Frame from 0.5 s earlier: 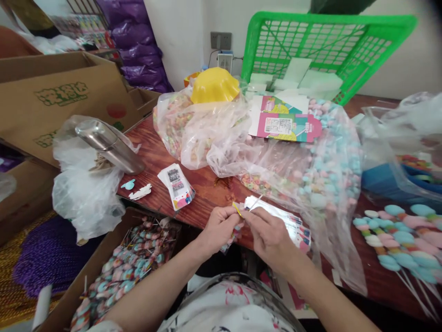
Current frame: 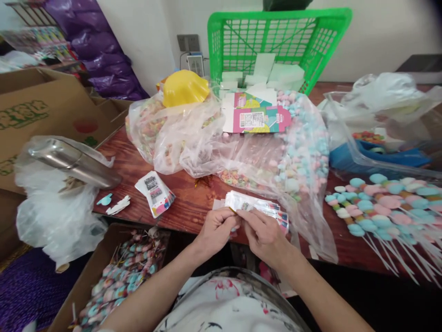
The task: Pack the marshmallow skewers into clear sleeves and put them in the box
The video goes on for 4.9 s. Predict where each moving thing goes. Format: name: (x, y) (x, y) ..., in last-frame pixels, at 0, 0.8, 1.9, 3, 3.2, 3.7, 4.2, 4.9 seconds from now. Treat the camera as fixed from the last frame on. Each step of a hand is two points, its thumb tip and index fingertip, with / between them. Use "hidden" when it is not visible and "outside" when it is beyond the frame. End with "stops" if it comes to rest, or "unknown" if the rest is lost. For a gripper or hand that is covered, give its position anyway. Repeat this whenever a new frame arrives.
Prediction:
marshmallow skewer in clear sleeve: (234, 224) (257, 246) (264, 261) (293, 237) (287, 224) (231, 237) hidden hidden
gold twist tie: (233, 211) (264, 235) hidden (306, 236) (302, 232) (243, 231) hidden hidden
left hand: (239, 218)/(233, 231) (273, 249)/(260, 256) (274, 294)/(276, 283) (314, 256)/(315, 235) (280, 230)/(299, 225) (239, 249)/(242, 240) (245, 233)/(255, 224) (262, 211)/(267, 210)
right hand: (248, 223)/(235, 212) (278, 247)/(270, 253) (279, 284)/(275, 291) (314, 232)/(316, 247) (300, 235)/(305, 245) (275, 246)/(261, 241) (339, 240)/(326, 240) outside

